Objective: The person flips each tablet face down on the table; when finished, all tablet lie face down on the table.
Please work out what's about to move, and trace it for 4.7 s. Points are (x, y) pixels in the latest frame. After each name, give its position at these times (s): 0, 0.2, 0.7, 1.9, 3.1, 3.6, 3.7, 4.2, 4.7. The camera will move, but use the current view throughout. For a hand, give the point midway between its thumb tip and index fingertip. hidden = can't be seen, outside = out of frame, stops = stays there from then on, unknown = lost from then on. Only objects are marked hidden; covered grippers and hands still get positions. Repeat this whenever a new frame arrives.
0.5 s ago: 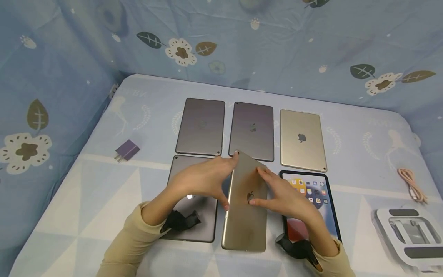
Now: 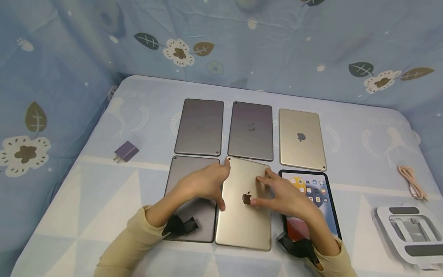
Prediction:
dark gray tablet with black bezel: (309, 207) (309, 207) (309, 207) (309, 207) (314, 213) (331, 218) (335, 219) (337, 221) (328, 218)
left hand: (225, 183) (225, 189) (224, 203) (281, 217) (286, 218) (300, 223) (304, 224) (311, 226) (339, 211)
right hand: (252, 190) (253, 190) (256, 189) (312, 192) (330, 196) (351, 196) (355, 197) (357, 198) (346, 203)

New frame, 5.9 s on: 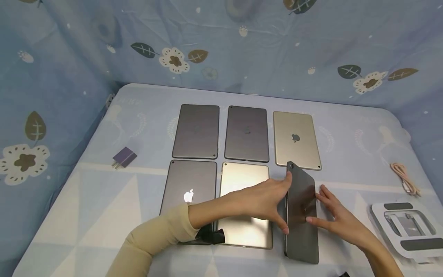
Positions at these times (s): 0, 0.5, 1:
right hand: (310, 206) (320, 201) (322, 199)

